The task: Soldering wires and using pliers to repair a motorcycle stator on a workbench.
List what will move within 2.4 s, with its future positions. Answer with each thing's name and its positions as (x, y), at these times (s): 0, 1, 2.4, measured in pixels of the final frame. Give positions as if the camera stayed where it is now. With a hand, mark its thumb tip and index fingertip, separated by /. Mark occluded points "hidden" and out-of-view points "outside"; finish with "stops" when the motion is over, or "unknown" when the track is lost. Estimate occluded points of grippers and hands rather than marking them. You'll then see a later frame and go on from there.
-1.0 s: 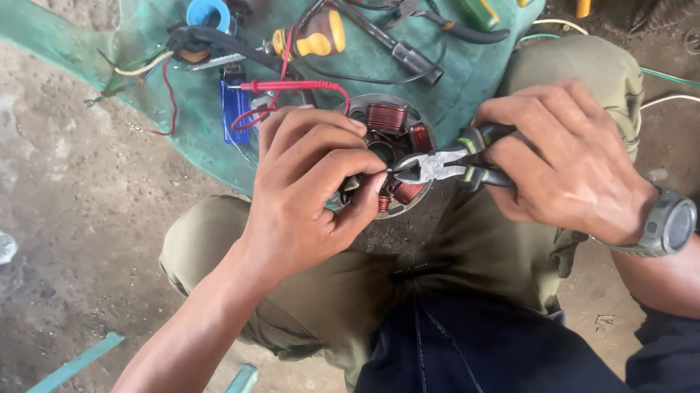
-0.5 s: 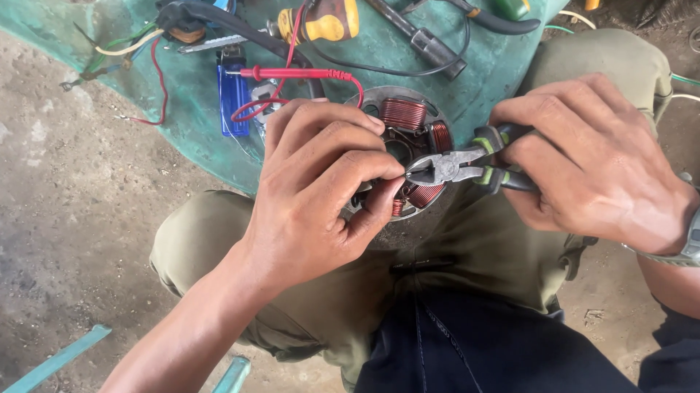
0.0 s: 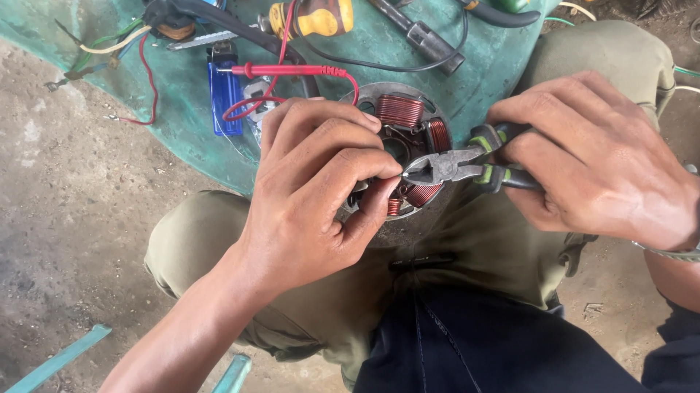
right hand: (503, 158)/(524, 156) (508, 159)/(539, 151) (516, 150)/(538, 151)

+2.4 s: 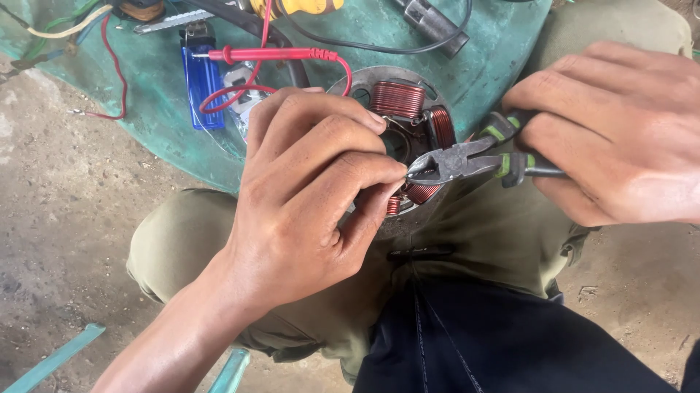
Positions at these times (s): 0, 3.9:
left hand: (384, 161)/(389, 180) (370, 164)/(369, 185)

